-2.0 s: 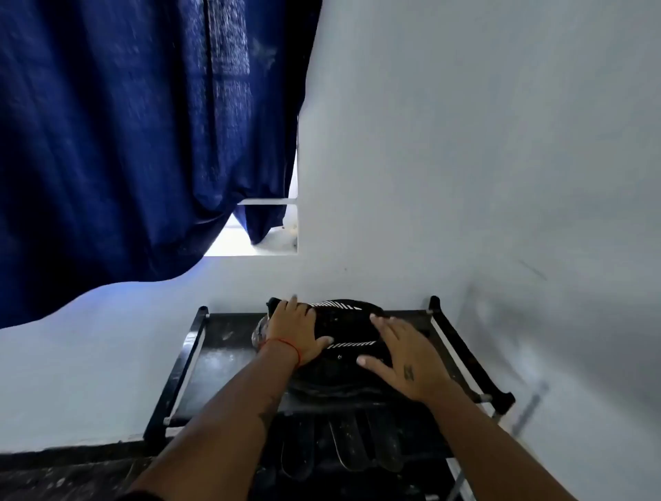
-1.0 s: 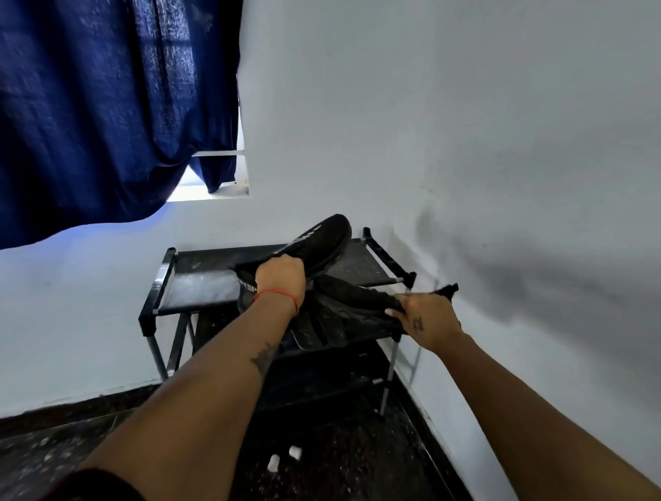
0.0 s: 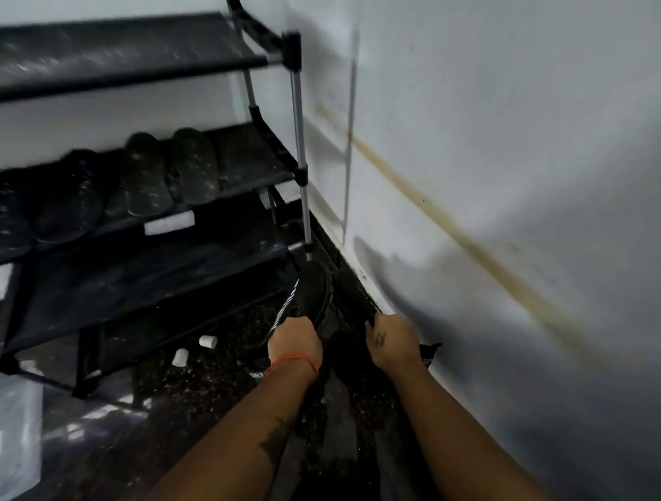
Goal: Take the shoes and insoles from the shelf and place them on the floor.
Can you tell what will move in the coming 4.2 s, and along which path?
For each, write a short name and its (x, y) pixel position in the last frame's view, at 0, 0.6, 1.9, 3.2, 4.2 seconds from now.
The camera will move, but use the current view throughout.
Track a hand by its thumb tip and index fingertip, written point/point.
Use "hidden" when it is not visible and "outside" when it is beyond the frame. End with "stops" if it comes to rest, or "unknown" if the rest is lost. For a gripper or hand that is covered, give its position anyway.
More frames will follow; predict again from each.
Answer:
black sneaker with white stripes: (303, 304) (307, 334) (305, 361) stops
black sneaker with white stripes: (364, 310) (360, 334) hidden hidden (367, 345)
black insole: (10, 212) (10, 212) (10, 212) outside (97, 453)
black insole: (70, 196) (70, 196) (70, 196) (57, 343) (141, 414)
left hand: (302, 334)/(301, 332) (317, 357)/(313, 355) outside outside (91, 473)/(84, 470)
right hand: (369, 317)/(376, 327) (356, 353)/(360, 345) (45, 202)/(76, 189) (115, 357)/(103, 343) (160, 419)/(171, 406)

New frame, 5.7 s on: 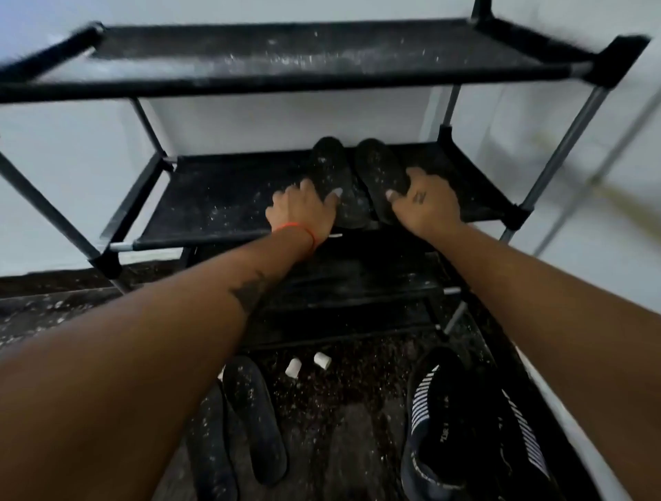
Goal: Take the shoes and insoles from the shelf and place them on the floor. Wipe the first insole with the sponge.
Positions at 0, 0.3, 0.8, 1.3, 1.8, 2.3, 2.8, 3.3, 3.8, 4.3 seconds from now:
dark grey insole: (337, 181) (336, 177) (337, 192) (317, 348) (330, 423) (337, 422) (317, 415) stops
dark grey insole: (380, 178) (383, 175) (388, 194) (389, 339) (375, 409) (375, 406) (369, 383) stops
small pale yellow sponge: (91, 409) (91, 409) (91, 409) (91, 409) (91, 409) (91, 409) (91, 409) (91, 409) (91, 409) (134, 414)
left hand: (337, 191)/(308, 188) (335, 195)/(312, 200) (323, 218)/(320, 206) (299, 390)/(290, 376) (316, 457)/(311, 443) (326, 448)/(319, 435) (299, 386)/(277, 346) (95, 376)/(43, 344) (67, 430)/(18, 415) (86, 435)/(49, 420)
right hand: (390, 190)/(410, 175) (393, 187)/(404, 185) (393, 213)/(404, 199) (405, 387)/(420, 367) (378, 438)/(389, 429) (370, 443)/(390, 432) (308, 390)/(332, 354) (101, 355)/(138, 309) (66, 415)/(80, 382) (74, 402)/(80, 398)

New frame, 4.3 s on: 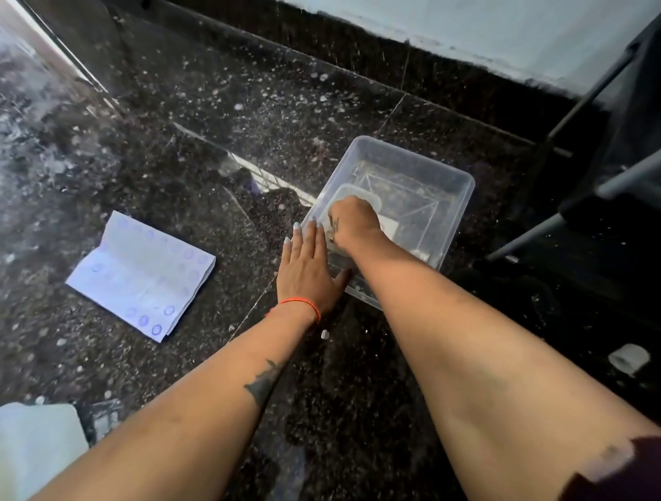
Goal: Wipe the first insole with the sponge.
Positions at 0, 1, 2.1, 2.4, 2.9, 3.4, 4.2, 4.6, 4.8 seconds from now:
black insole: (480, 363) (480, 363) outside hidden hidden hidden hidden hidden hidden
small pale yellow sponge: (389, 269) (528, 384) outside hidden hidden hidden hidden hidden hidden
left hand: (345, 260)/(315, 218) (452, 354)/(431, 314) outside unknown
right hand: (337, 212)/(337, 210) (518, 388)/(525, 386) unknown

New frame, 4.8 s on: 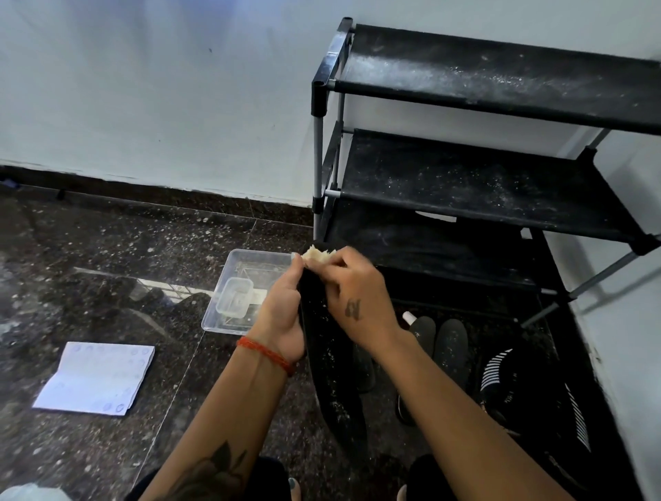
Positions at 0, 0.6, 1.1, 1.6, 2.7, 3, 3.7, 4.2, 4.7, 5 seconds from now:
black insole: (333, 353) (324, 349) (326, 351) (327, 350) (324, 346) (322, 344) (322, 342) (316, 335) stops
small pale yellow sponge: (316, 256) (323, 250) (331, 247) (331, 246) (338, 242) (352, 262) (341, 244) (344, 265) (305, 294) (323, 258)
left hand: (302, 256)/(344, 264) (298, 256)/(348, 271) (304, 258)/(350, 274) (304, 258)/(347, 273) (305, 258)/(346, 271) (298, 257)/(341, 273) (295, 255)/(340, 270) (284, 253)/(333, 265) (286, 255)/(330, 263) (290, 251)/(338, 262)
right hand: (314, 267)/(304, 260) (338, 264)/(320, 253) (340, 265)/(329, 240) (346, 261)/(334, 241) (350, 252)/(338, 234) (373, 266)/(348, 256) (352, 255)/(338, 238) (367, 268)/(343, 262) (334, 297)/(306, 294) (332, 271)/(321, 252)

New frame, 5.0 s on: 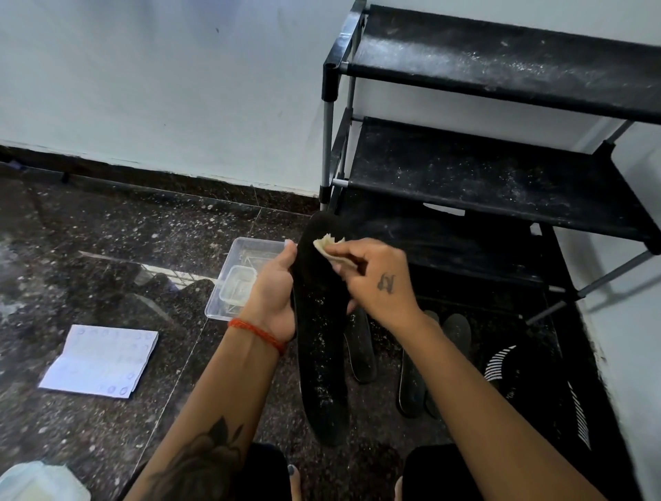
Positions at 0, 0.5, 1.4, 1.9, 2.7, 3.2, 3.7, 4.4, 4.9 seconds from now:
small pale yellow sponge: (329, 248) (340, 255) (338, 265) (332, 250) (350, 278) (366, 257) (366, 244) (320, 276) (338, 250)
left hand: (295, 240)/(345, 253) (286, 239)/(333, 250) (286, 243)/(333, 258) (289, 242)/(338, 257) (285, 241)/(330, 253) (284, 241)/(328, 253) (287, 242)/(327, 251) (288, 245)/(329, 259) (296, 242)/(332, 253)
right hand: (338, 262)/(327, 242) (368, 262)/(343, 253) (357, 275)/(335, 262) (341, 269)/(327, 249) (367, 279)/(347, 277) (386, 261)/(366, 258) (383, 253)/(362, 245) (343, 281)/(318, 282) (354, 257)/(335, 248)

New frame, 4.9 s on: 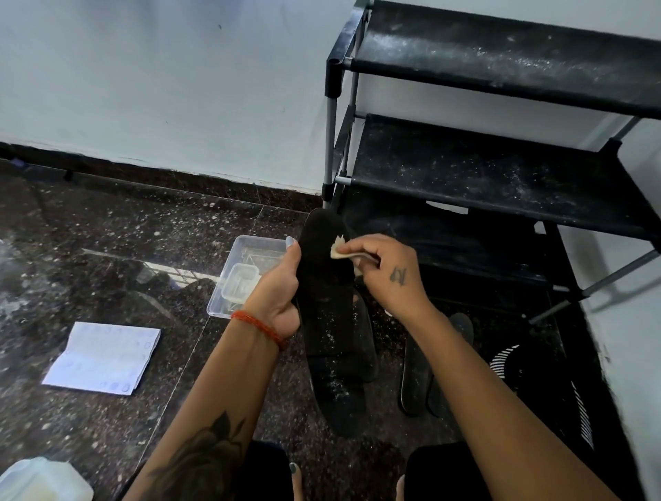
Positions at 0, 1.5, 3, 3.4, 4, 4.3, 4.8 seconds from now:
black insole: (330, 320) (324, 317) (330, 316) (325, 320) (329, 288) (328, 286) (327, 282)
small pale yellow sponge: (341, 249) (347, 293) (330, 262) (326, 299) (355, 257) (331, 248) (335, 249)
left hand: (299, 240)/(335, 252) (298, 241)/(328, 249) (299, 243)/(333, 251) (296, 244)/(331, 250) (304, 235)/(364, 263) (309, 242)/(360, 259) (302, 241)/(353, 252)
right hand: (357, 256)/(338, 246) (356, 291)/(334, 281) (336, 272)/(327, 260) (333, 296)/(323, 293) (349, 255)/(349, 255) (341, 260)/(331, 244) (346, 255)/(333, 237)

